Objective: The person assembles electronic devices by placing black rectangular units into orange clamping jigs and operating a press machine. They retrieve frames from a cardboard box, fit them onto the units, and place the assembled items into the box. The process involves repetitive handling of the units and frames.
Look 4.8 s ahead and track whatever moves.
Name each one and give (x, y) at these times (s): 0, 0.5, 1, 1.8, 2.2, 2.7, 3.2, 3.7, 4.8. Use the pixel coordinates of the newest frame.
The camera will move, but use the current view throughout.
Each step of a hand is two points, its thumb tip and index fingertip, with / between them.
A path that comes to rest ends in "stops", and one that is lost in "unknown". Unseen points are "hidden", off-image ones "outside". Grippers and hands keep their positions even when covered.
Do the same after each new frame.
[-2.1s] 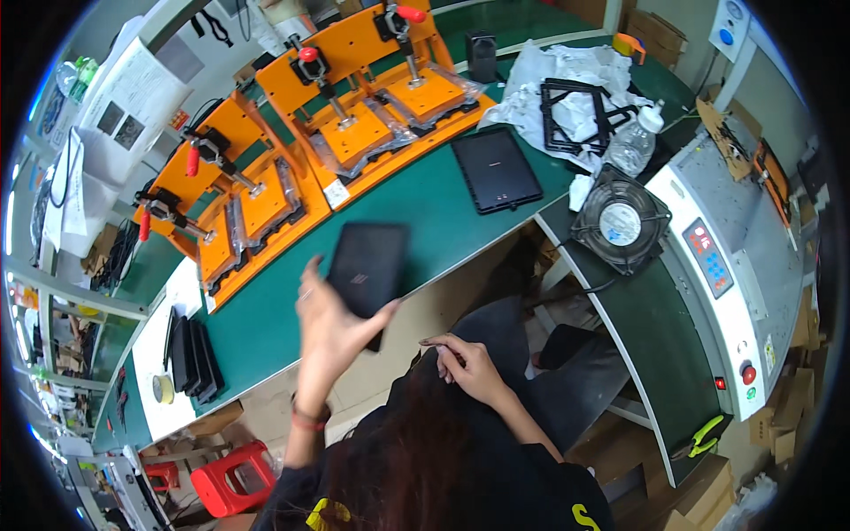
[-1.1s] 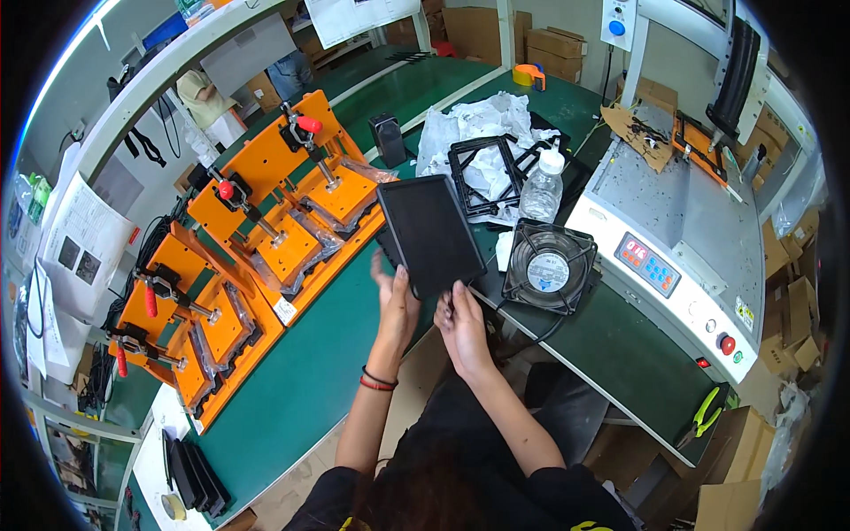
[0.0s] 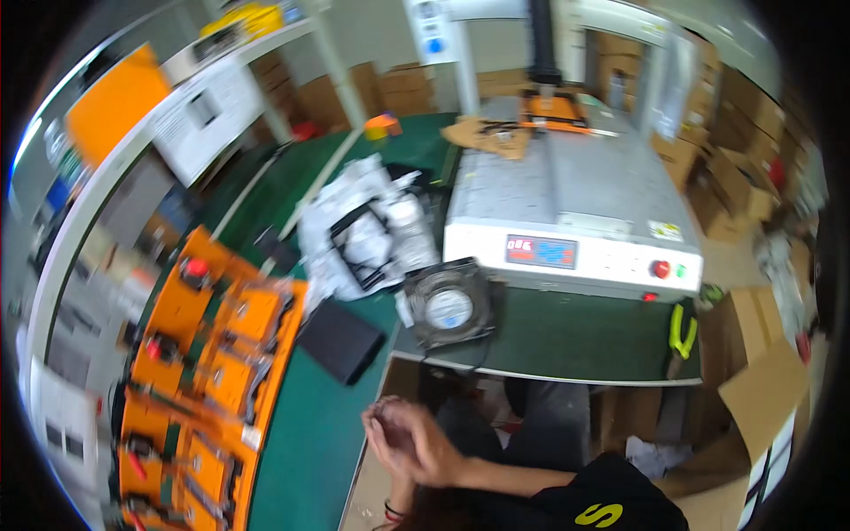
left hand: (372, 419)/(383, 401) (544, 444)/(549, 419) (502, 446)/(505, 423) (467, 445)/(472, 423) (484, 450)/(485, 427) (475, 448)/(477, 433) (480, 435)/(476, 427) (485, 416)/(485, 407) (485, 399)/(483, 389)
right hand: (394, 446)/(394, 414) (582, 482)/(583, 477) (560, 505)/(575, 482) (591, 478)/(593, 469) (604, 448)/(600, 436) (469, 421)/(464, 411) (494, 416)/(495, 399) unknown

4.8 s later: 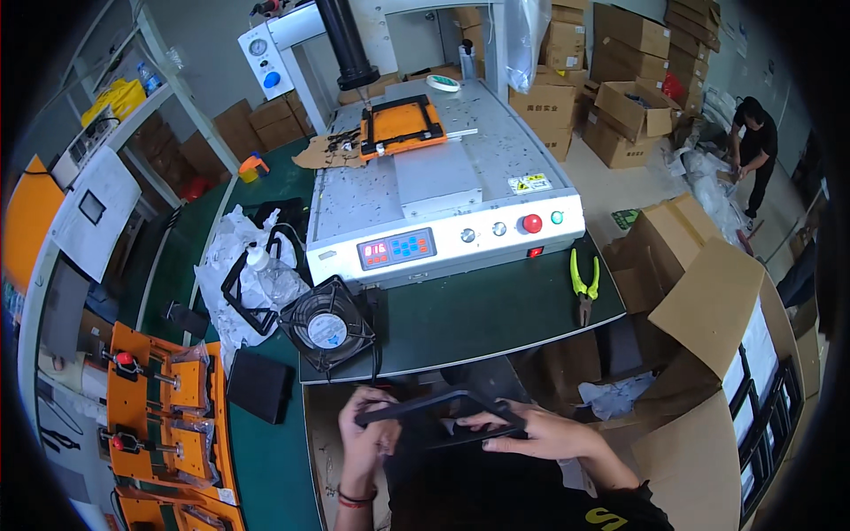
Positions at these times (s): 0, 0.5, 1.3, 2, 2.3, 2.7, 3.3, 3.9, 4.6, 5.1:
black plastic frame: (401, 123) (401, 123) (401, 131) (281, 271) (280, 422) (310, 400) (371, 373) (471, 390) (384, 403) (416, 345)
black plastic frame: (438, 418) (387, 426) (509, 331) (483, 185) (409, 151) (404, 154) (405, 136) stops
stack of black back panels: hidden hidden hidden hidden hidden hidden hidden hidden (617, 337) (593, 350)
left hand: (383, 404)/(380, 395) (349, 402)/(341, 389) (422, 115)/(365, 131) (296, 258)/(180, 214) (365, 448)/(243, 439) (390, 446)/(278, 423) (423, 425)/(327, 378) (403, 437)/(474, 409) (386, 393)/(424, 379) (409, 340)/(445, 341)
right hand: (489, 440)/(476, 415) (464, 426)/(444, 427) (565, 378)/(554, 375) (532, 242)/(525, 234) (420, 174)/(420, 170) (404, 178)/(413, 168) (540, 243)/(573, 200) (518, 332)/(425, 304) (615, 342)/(622, 348) (592, 353)/(600, 370)

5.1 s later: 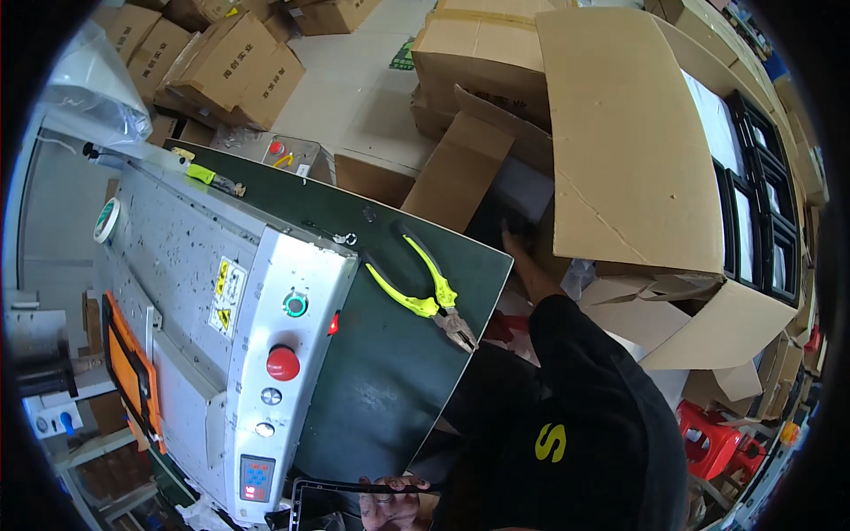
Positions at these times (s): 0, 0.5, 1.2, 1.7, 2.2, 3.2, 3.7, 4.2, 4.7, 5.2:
black plastic frame: (361, 511) (361, 495) (361, 488) (357, 504) outside outside outside outside (398, 521) (398, 516)
stack of black back panels: (498, 212) (498, 221) (498, 224) (505, 221) (519, 228) (435, 450) (386, 383) (384, 401) stops
black back panel with logo: hidden hidden hidden hidden hidden (439, 363) (395, 312) (393, 323) (400, 319) (391, 499)
left hand: (353, 496)/(373, 477) (356, 489)/(352, 463) (357, 479)/(365, 455) (354, 488)/(364, 465) outside/(368, 520) outside outside outside outside/(375, 511) outside/(381, 515)
right hand: (500, 218)/(521, 220) (492, 220)/(525, 223) (499, 233)/(523, 227) (499, 236)/(525, 220) (517, 234)/(549, 212) (466, 426)/(439, 459) (404, 354)/(383, 370) (426, 426)/(399, 388) (462, 440)/(425, 374) outside

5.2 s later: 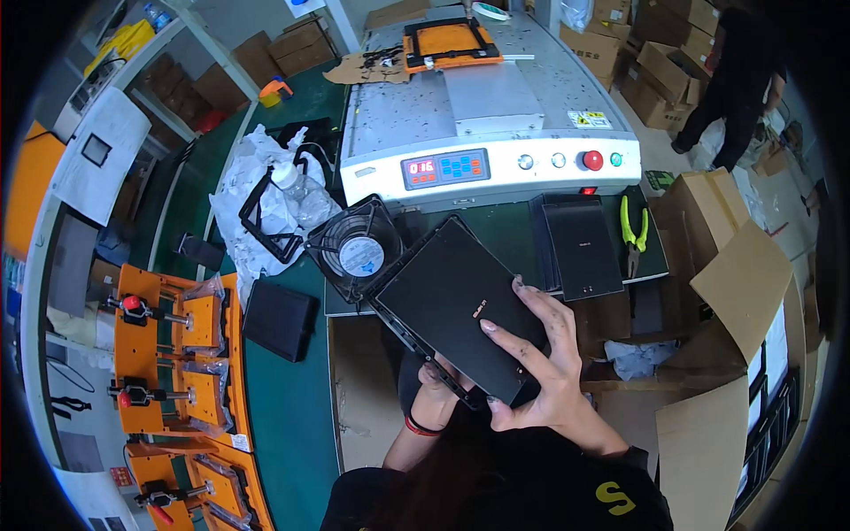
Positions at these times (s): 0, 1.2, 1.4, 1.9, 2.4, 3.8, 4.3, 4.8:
black plastic frame: (432, 332) (479, 317) (461, 303) (296, 466) (306, 420) (286, 314) stops
black back panel with logo: (465, 308) (480, 318) (463, 303) (297, 466) (307, 419) (287, 311) stops
red-handled toggle clamp with orange press plate: (167, 316) (167, 316) (167, 316) (167, 316) (167, 316) (138, 310) (159, 306) (152, 306)
left hand: (417, 385)/(485, 289) (455, 329)/(453, 304) (412, 344)/(400, 317) outside/(279, 517) (223, 440)/(200, 429) (147, 328)/(147, 336) (194, 346)/(203, 347) (185, 350)/(188, 346)
right hand: (489, 397)/(490, 327) (528, 306)/(515, 287) (477, 305)/(464, 281) (343, 492)/(316, 497) (331, 463)/(317, 462) (226, 329)/(227, 335) (211, 315)/(216, 317) (225, 312)/(237, 320)

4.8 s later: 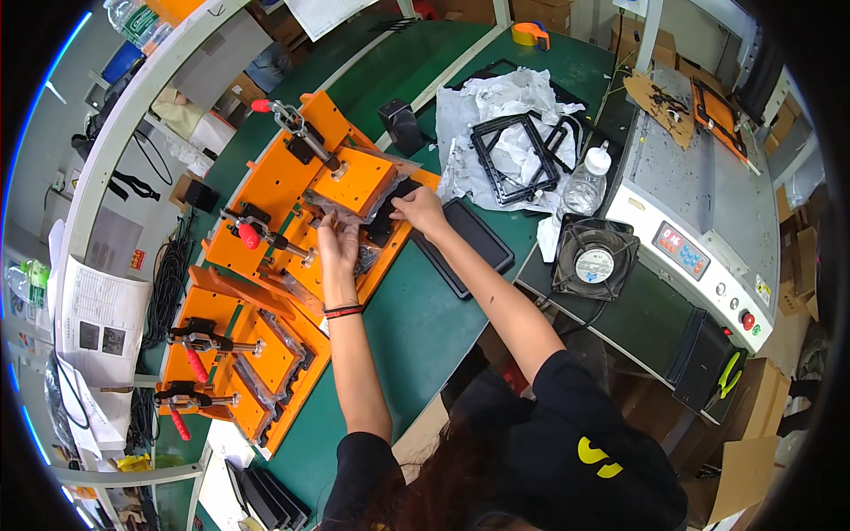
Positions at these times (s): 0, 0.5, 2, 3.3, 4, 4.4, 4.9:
black tablet shell: (390, 212) (393, 211) (467, 252) hidden (465, 250) stops
black plastic frame: hidden hidden hidden outside hidden (683, 417) (601, 372)
red-handled toggle clamp with orange press plate: (316, 146) (321, 148) (340, 170) stops
left hand: (326, 208)/(332, 206) (313, 187)/(331, 174) (425, 210)/(416, 196) (660, 306)/(661, 289) (676, 334)/(682, 311) (662, 454)/(703, 393) (533, 369)/(585, 285)
right hand: (392, 199)/(399, 213) (396, 209)/(404, 221) (476, 278)/(491, 279) unknown

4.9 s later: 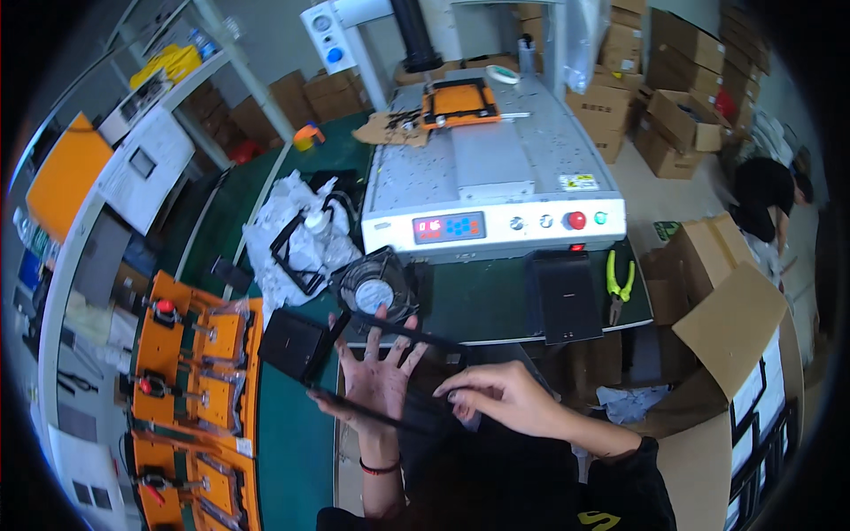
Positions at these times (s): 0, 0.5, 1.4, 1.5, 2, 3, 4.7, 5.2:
black plastic frame: (460, 101) (460, 101) (460, 101) (460, 101) (460, 101) (459, 121) (452, 327) (460, 402)
black plastic frame: (389, 374) (495, 187) (505, 158) (508, 166) (526, 178) (600, 210) (470, 132) (470, 132)
left hand: (306, 397)/(342, 317) (305, 369)/(295, 359) (300, 371)/(272, 370) (298, 373)/(271, 370) (296, 375)/(269, 371) (494, 124)/(423, 100) (472, 379)/(406, 321) (410, 429)/(495, 408)
right hand: (456, 397)/(441, 388) (551, 211)/(541, 207) (571, 169)/(564, 162) (574, 173)/(567, 166) (592, 188)/(583, 180) (613, 269)/(606, 262) (569, 273)/(567, 220) (511, 362)/(411, 346)

